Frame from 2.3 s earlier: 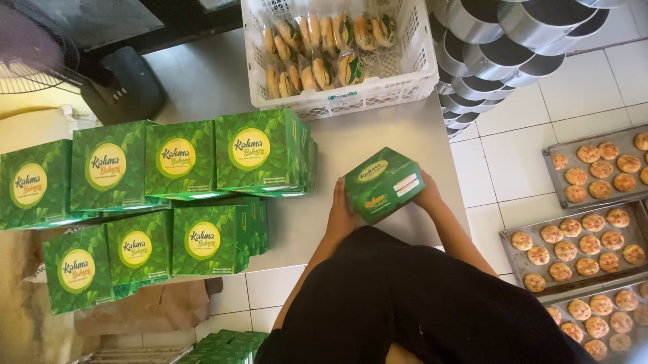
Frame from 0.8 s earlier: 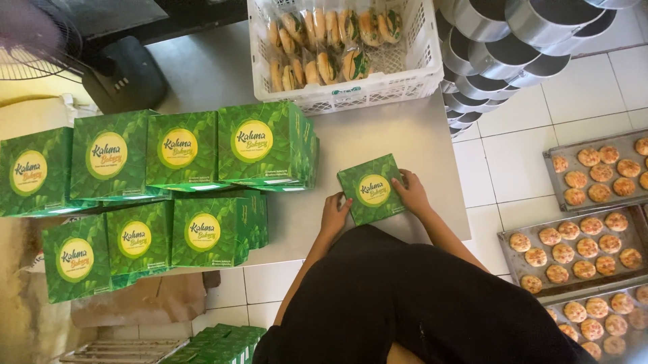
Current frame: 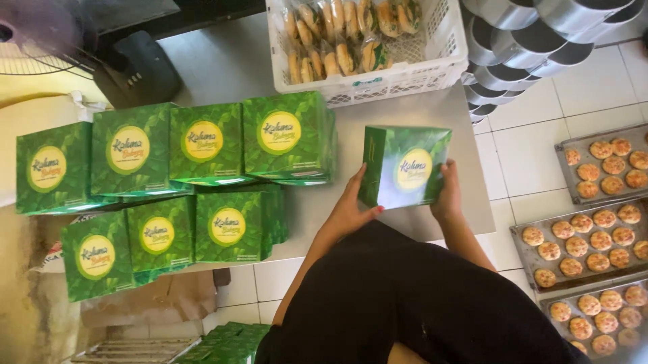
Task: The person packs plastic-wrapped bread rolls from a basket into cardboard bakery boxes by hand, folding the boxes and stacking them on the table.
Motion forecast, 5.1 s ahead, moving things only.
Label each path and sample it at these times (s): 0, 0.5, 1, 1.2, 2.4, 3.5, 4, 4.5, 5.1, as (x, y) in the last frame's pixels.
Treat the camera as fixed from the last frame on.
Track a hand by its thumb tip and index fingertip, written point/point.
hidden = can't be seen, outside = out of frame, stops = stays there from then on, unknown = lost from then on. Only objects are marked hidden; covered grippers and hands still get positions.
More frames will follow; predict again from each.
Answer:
green Kaluna Bakery box: (407, 168) (316, 188) (256, 216) (258, 220) (246, 216) (235, 230) stops
green Kaluna Bakery box: (96, 256) (96, 256) (96, 256) (96, 256) (96, 256) (96, 256) (114, 250) (121, 241) (142, 239)
left hand: (383, 209)/(362, 164) (273, 254)/(258, 199) (201, 284)/(202, 227) (202, 286)/(203, 229) (200, 284)/(203, 232) (71, 300)/(88, 274) (126, 293)/(99, 264) (133, 282)/(102, 255) (124, 286)/(93, 251)
right hand: (445, 166)/(437, 159) (354, 190)/(349, 172) (283, 227)/(281, 204) (283, 236)/(280, 212) (266, 243)/(267, 209) (144, 269)/(143, 243) (146, 260)/(148, 238) (138, 257)/(146, 232) (172, 246)/(176, 230)

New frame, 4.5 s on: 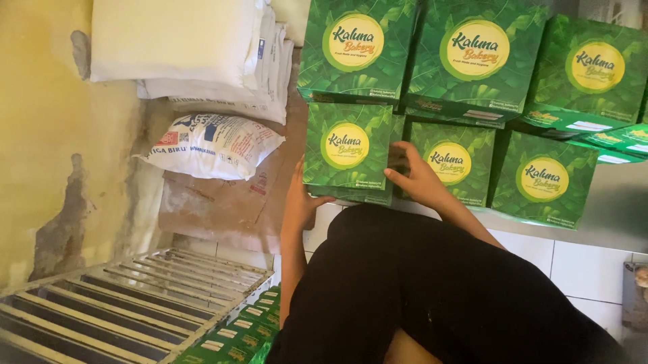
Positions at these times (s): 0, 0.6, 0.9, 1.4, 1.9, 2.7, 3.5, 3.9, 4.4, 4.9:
green Kaluna Bakery box: (347, 147) (384, 153) (430, 150) (456, 158) (433, 154) (474, 135) stops
left hand: (334, 199)/(305, 156) (355, 202)/(331, 148) (389, 195)/(368, 140) (414, 206)/(405, 167) (405, 203)/(389, 156) (468, 186)/(437, 163) (647, 142)/outside outside outside outside
right hand: (386, 173)/(392, 145) (425, 172)/(434, 154) (471, 182)/(481, 158) (511, 175)/(515, 159) (607, 178)/(616, 169) (544, 198)/(524, 184) outside/(636, 240) outside/(641, 228) outside/(646, 206) outside

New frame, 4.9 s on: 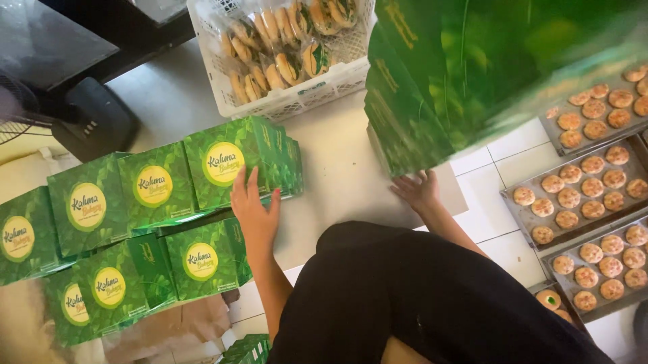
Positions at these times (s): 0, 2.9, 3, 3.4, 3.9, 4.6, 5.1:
tall stack of green boxes: (466, 81) (457, 63) stops
green Kaluna Bakery box: hidden outside outside outside (301, 155) (351, 167) (343, 167)
left hand: (278, 191)/(256, 169) outside outside (263, 120)/outside (298, 197)/(240, 165) (349, 190)/(322, 174) (336, 189)/(306, 171)

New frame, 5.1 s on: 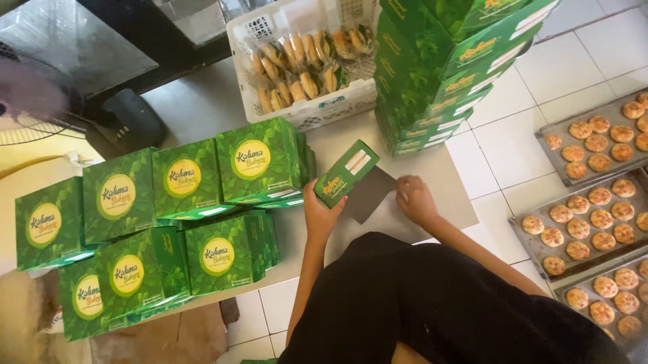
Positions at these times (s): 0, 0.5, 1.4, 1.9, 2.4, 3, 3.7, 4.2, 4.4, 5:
green Kaluna Bakery box: (351, 179) (340, 196) (335, 208) (336, 198) (344, 181) (346, 169) (352, 168) (356, 171) (358, 177) (357, 181)
plastic-wrapped bread roll: (335, 78) (335, 78) (330, 75) (310, 53) (376, 188) (378, 186) (377, 183) hidden hidden hidden
left hand: (344, 197)/(318, 179) (331, 221)/(306, 197) (327, 237)/(302, 211) (328, 224)/(303, 200) (342, 205)/(316, 181) (339, 191)/(310, 171) (344, 193)/(317, 171) (347, 196)/(322, 171) (351, 203)/(320, 175) (359, 223)/(349, 202)
right hand: (397, 194)/(392, 191) (335, 98)/(336, 93) (317, 95)/(326, 92) (318, 71)/(311, 55) (407, 172)/(390, 169) (396, 185)/(386, 190) (346, 198)/(345, 193) (352, 198)/(348, 183) (369, 190)/(372, 183) (401, 170)/(398, 168)

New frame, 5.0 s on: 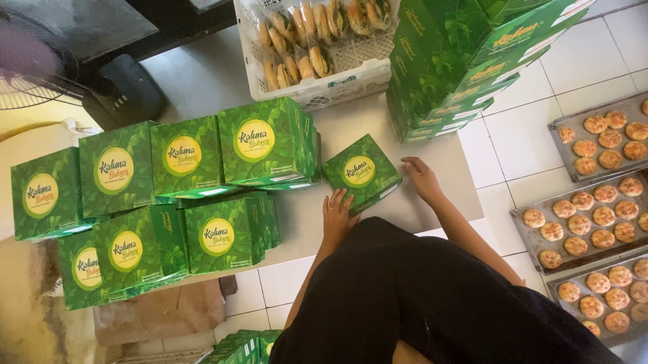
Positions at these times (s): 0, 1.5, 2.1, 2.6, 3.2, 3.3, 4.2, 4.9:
green Kaluna Bakery box: (218, 237) (218, 237) (218, 237) (205, 232) (200, 237) (195, 239) (225, 216) (227, 217)
green Kaluna Bakery box: (360, 173) (353, 218) (320, 244) (295, 237) (284, 219) (274, 219) (262, 197) (267, 199)
left hand: (360, 215)/(351, 195) (331, 244)/(327, 224) (283, 280)/(278, 251) (256, 292)/(253, 257) (239, 298)/(241, 260) (232, 294)/(228, 259) (231, 257)/(243, 252) (240, 259)/(249, 252)
right hand: (407, 164)/(404, 161) (370, 242)/(383, 226) (334, 272)/(347, 238) (312, 268)/(318, 220) (308, 240)/(317, 217) (296, 241)/(305, 217) (297, 228)/(288, 216) (303, 233)/(294, 223)

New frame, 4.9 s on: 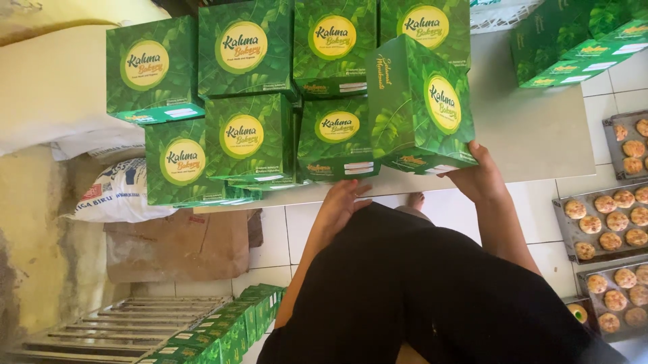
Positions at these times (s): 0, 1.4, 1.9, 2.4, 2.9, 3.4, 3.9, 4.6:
green Kaluna Bakery box: (422, 106) (455, 103) (446, 109) (428, 122) (434, 120) (427, 119) (449, 152) (429, 149)
left hand: (353, 183)/(358, 180) (365, 177)/(378, 175) (373, 190)/(388, 193) (331, 192)/(322, 158) (314, 184)/(317, 160) (308, 184)/(310, 162) (304, 180)/(304, 156) (304, 185)/(314, 155)
right hand: (477, 143)/(447, 139) (502, 149)/(469, 136) (496, 153)/(464, 143) (478, 157)/(449, 149) (485, 156)/(453, 148) (477, 155)/(446, 144) (503, 162)/(474, 151) (445, 163)/(461, 153)

